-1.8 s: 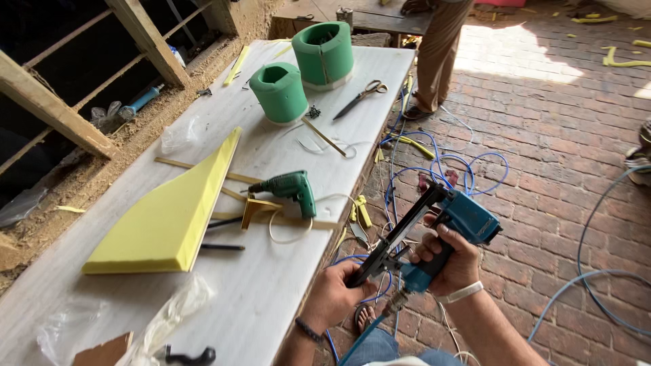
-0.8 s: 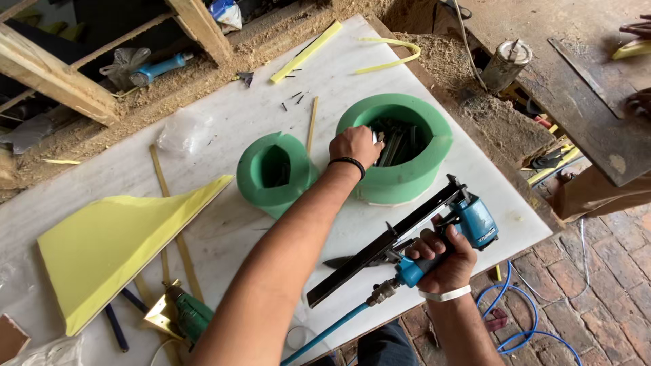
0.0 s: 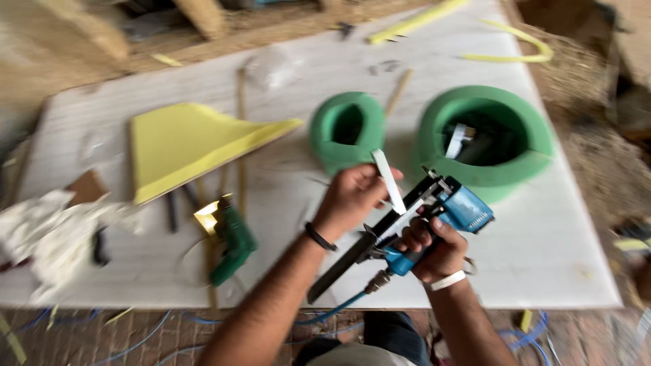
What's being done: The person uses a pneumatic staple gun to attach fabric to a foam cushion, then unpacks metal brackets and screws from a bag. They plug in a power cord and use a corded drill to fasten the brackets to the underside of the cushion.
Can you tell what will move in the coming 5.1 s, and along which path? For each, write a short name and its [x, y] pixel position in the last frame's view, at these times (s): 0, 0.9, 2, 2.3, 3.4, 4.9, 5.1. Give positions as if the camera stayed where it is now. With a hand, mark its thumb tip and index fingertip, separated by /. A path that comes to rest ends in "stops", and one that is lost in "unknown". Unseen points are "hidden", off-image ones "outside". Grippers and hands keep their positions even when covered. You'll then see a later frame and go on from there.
blue pneumatic staple gun: [432, 219] outside outside outside outside outside outside
strip of silver staples: [389, 181] outside hidden hidden hidden hidden hidden
light blue air hose: [334, 310] outside outside outside hidden outside outside
left hand: [386, 184]/[393, 182] outside outside outside outside outside outside
right hand: [438, 220]/[421, 212] outside outside outside outside outside outside

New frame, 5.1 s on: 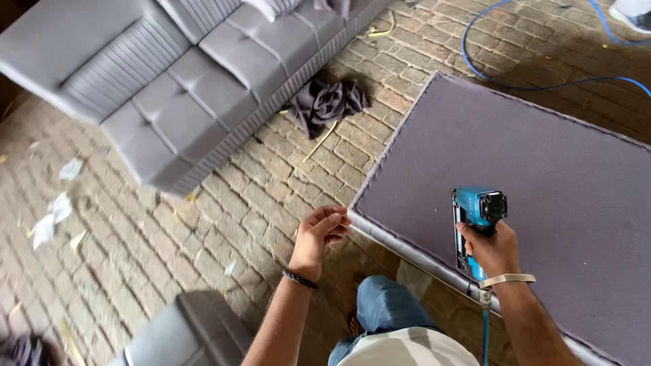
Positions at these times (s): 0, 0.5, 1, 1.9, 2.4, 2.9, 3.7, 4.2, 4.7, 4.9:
blue pneumatic staple gun: [478, 213] [428, 94] [441, 33] [483, 91] [484, 101] [482, 102] [469, 103] [461, 100] [453, 96] [450, 96]
light blue air hose: [485, 336] [390, 170] [377, 76] [438, 96] [446, 101] [447, 102] [442, 105] [444, 108] [442, 107] [439, 107]
left hand: [336, 214]/[344, 210] [322, 82]/[328, 86] [363, 28]/[366, 34] [448, 77]/[448, 77] [460, 84]/[460, 81] [461, 84]/[456, 82] [460, 85]/[456, 83] [453, 81]/[450, 79] [447, 81]/[446, 77] [446, 78]/[446, 76]
right hand: [459, 224]/[465, 226] [412, 97]/[416, 102] [427, 33]/[426, 40] [473, 89]/[468, 93] [475, 98]/[472, 103] [474, 98]/[470, 104] [461, 99]/[457, 108] [452, 95]/[450, 105] [444, 93]/[443, 101] [443, 93]/[440, 101]

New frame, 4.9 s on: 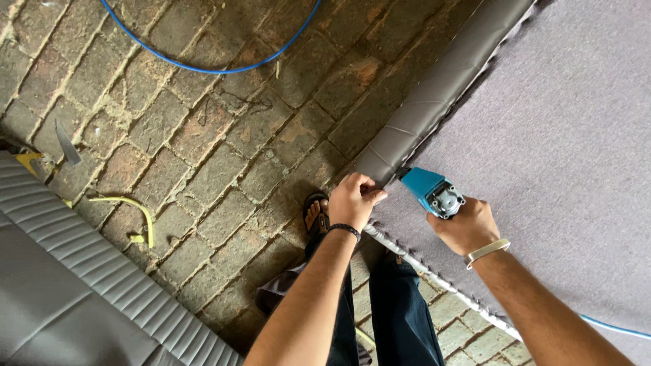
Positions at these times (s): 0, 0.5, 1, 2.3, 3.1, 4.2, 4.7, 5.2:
blue pneumatic staple gun: [431, 192] [422, 205] [412, 219] [392, 232] [458, 252] outside hidden outside
light blue air hose: [613, 327] [596, 324] [578, 309] [564, 320] outside outside outside outside
left hand: [386, 195]/[370, 188] [380, 205]/[369, 186] [339, 214]/[338, 196] [337, 244]/[341, 234] [341, 260]/[346, 250] outside outside outside
right hand: [432, 215]/[444, 219] [429, 227]/[436, 224] [422, 243]/[425, 231] [400, 261]/[409, 228] [445, 278]/[459, 290] outside unknown

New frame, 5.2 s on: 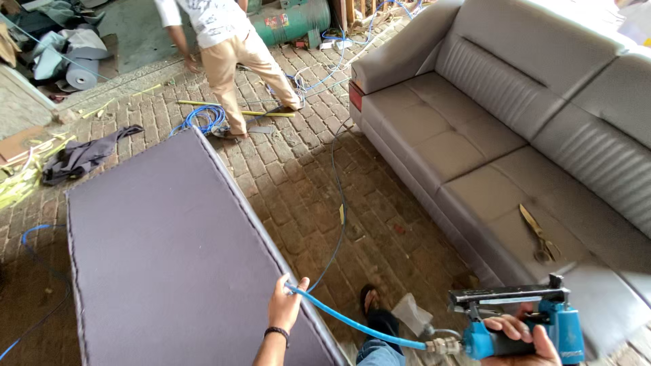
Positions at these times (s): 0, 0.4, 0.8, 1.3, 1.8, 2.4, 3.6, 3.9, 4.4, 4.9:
blue pneumatic staple gun: [529, 323] [474, 170] [424, 76] [370, 20] outside outside outside outside outside outside
light blue air hose: [346, 320] [347, 225] [299, 129] [304, 18] outside outside outside outside outside outside
left hand: [306, 280]/[288, 275] [284, 192]/[288, 192] [291, 96]/[288, 89] [294, 13]/[297, 3] outside outside outside outside outside outside
right hand: [542, 332]/[530, 314] [487, 187]/[483, 178] [434, 91]/[428, 87] [380, 39]/[372, 34] [363, 2]/[361, 3] outside outside outside outside outside

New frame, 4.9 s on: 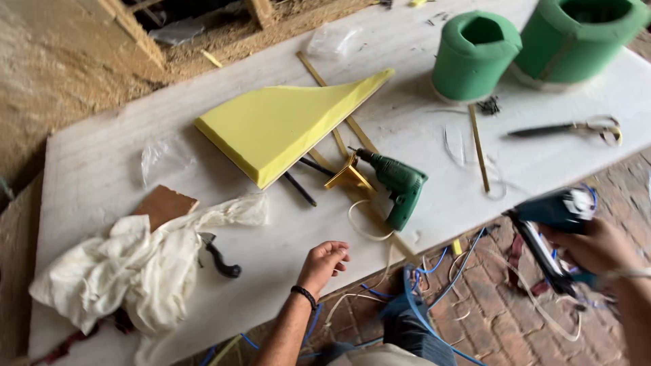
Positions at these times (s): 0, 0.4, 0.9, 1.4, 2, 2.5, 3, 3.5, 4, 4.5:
blue pneumatic staple gun: [554, 224] [454, 153] stops
light blue air hose: [427, 323] [594, 213] [574, 209] stops
bunch of black screws: [488, 105] [488, 105] [489, 109] [486, 117] [432, 157] [445, 157] [476, 128] [466, 145] [406, 194] [356, 306]
left hand: [343, 251]/[348, 248] [395, 199]/[396, 195] [396, 192]/[396, 191] [400, 183]/[400, 181] [423, 143]/[435, 146] [438, 140]/[448, 146] [466, 116]/[477, 120] [457, 131]/[466, 136] [389, 188]/[400, 187] [338, 297]/[346, 299]
right hand: [545, 232]/[551, 235] [459, 176]/[448, 150] [492, 126]/[481, 101] [490, 124]/[488, 117] [456, 148]/[450, 134] [491, 120]/[485, 117] [494, 116]/[489, 106] [497, 106]/[498, 103] [419, 163]/[409, 150] [390, 184]/[404, 165]

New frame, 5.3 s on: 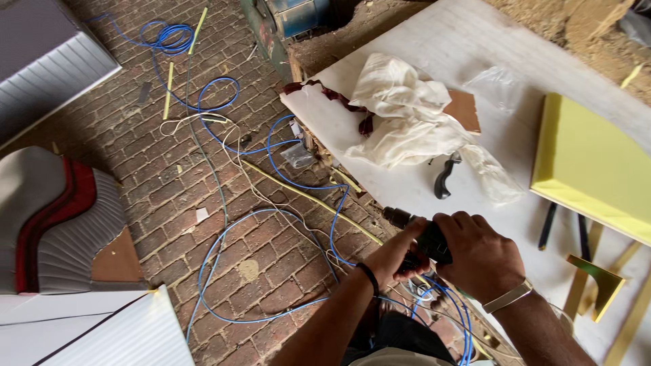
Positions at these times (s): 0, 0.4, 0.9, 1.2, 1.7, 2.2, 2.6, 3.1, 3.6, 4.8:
green corded drill: [429, 239] [440, 189] [471, 187] [496, 204] [473, 336] [477, 224] [493, 212] [501, 201] stops
white power cord: [407, 302] [409, 207] [512, 240] [571, 258] [472, 254] [392, 251] [412, 255] [457, 228] hidden hidden
bunch of black screws: [409, 262] [415, 207] [423, 186] [427, 175] [395, 126] [416, 121] [388, 114] [370, 111] [331, 64] [362, 70]
white cloth bag: [412, 117] [412, 117] [412, 117] [412, 117] [412, 117] [412, 117] [412, 117] [402, 118] [395, 114] [388, 101]
left hand: [420, 221]/[422, 270] [423, 178]/[431, 213] [453, 154]/[464, 172] [439, 161]/[432, 170] [414, 116]/[403, 122] [427, 106]/[433, 114] [397, 103]/[397, 107] [383, 96]/[379, 103] [334, 49]/[346, 46] [376, 55]/[380, 62]
right hand: [442, 270]/[436, 219] [452, 206]/[444, 165] [476, 216]/[483, 199] [479, 228]/[497, 227] [423, 316]/[428, 330] [445, 228]/[446, 236] [456, 213]/[485, 228] [395, 132]/[409, 123] [457, 151]/[464, 142] [384, 80]/[391, 70]

